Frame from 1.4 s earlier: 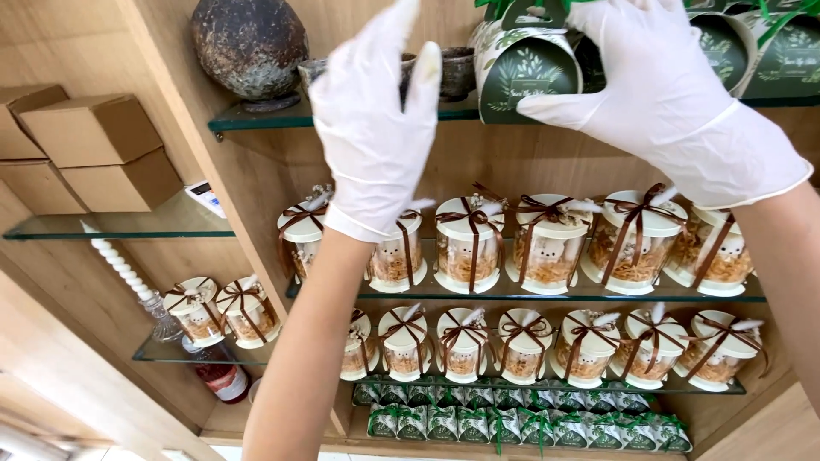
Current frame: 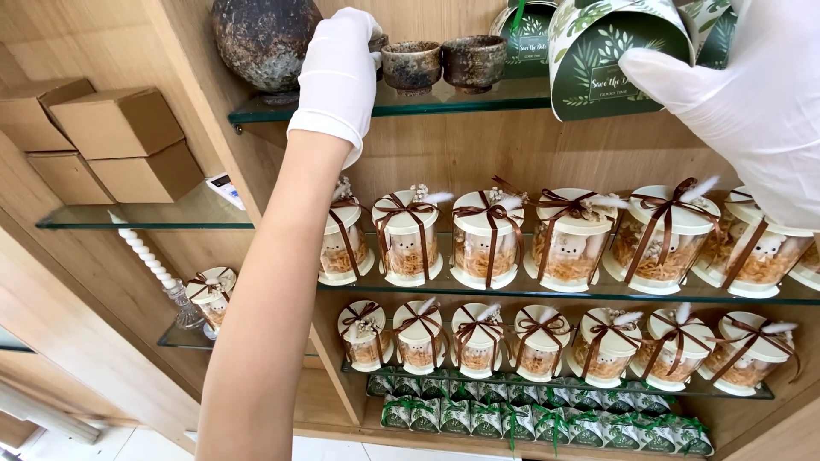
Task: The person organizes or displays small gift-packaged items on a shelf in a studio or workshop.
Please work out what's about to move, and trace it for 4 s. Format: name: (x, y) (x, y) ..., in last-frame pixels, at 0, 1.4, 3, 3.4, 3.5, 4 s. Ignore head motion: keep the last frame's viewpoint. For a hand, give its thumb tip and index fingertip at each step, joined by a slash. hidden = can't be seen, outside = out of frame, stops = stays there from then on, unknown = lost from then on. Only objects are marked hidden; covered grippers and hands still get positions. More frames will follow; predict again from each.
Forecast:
green leaf-patterned gift box: (615, 61) (607, 81) (529, 66) (531, 64) (536, 59) (542, 60)
small beige-brown ceramic cup: (411, 67) (345, 77) hidden (346, 75) stops
small dark ceramic cup: (473, 61) (473, 61) (431, 65) (417, 66) stops
round dark ceramic vase: (265, 41) (265, 41) (265, 41) (265, 41) (265, 41) (286, 54)
left hand: (363, 42)/(373, 27) (357, 71)/(333, 66) (444, 63)/(416, 51) (383, 26)/(335, 37) (327, 16)/(288, 7) (299, 69)/(270, 15)
right hand: (624, 64)/(655, 1) (632, 100)/(651, 78) (546, 68)/(583, 18) (543, 81)/(581, 23) (550, 80)/(583, 28) (535, 71)/(565, 30)

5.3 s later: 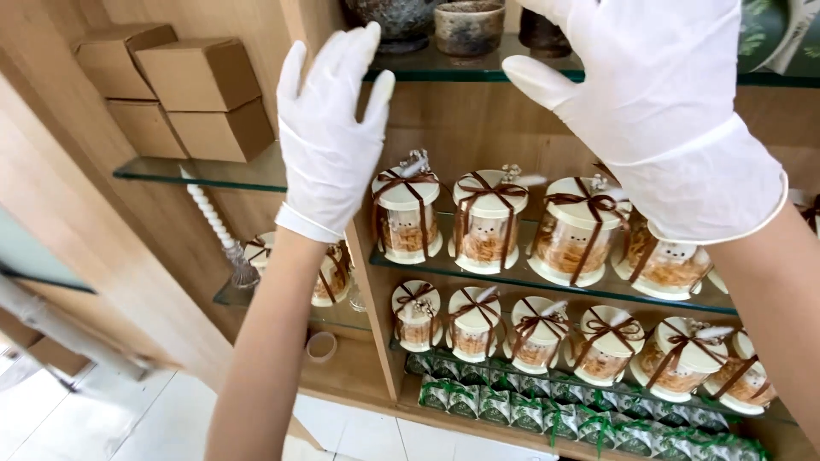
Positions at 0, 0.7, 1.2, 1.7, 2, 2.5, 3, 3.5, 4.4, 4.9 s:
green leaf-patterned gift box: (758, 36) (758, 36) (758, 36) (758, 36) (758, 36) (758, 36) (758, 36) (758, 36) (758, 36) (711, 41)
small dark ceramic cup: (546, 32) (546, 32) (546, 32) (558, 30) (565, 28) (536, 31) (523, 30) (523, 30) (538, 20) (528, 23)
left hand: (385, 74)/(373, 27) (400, 87)/(377, 42) (413, 83)/(381, 36) (450, 69)/outside (459, 74)/outside (469, 78)/outside (466, 81)/(413, 5) (463, 82)/outside (473, 50)/outside (475, 51)/outside
right hand: (541, 68)/(557, 18) (478, 65)/(482, 24) (523, 41)/(545, 5) unknown

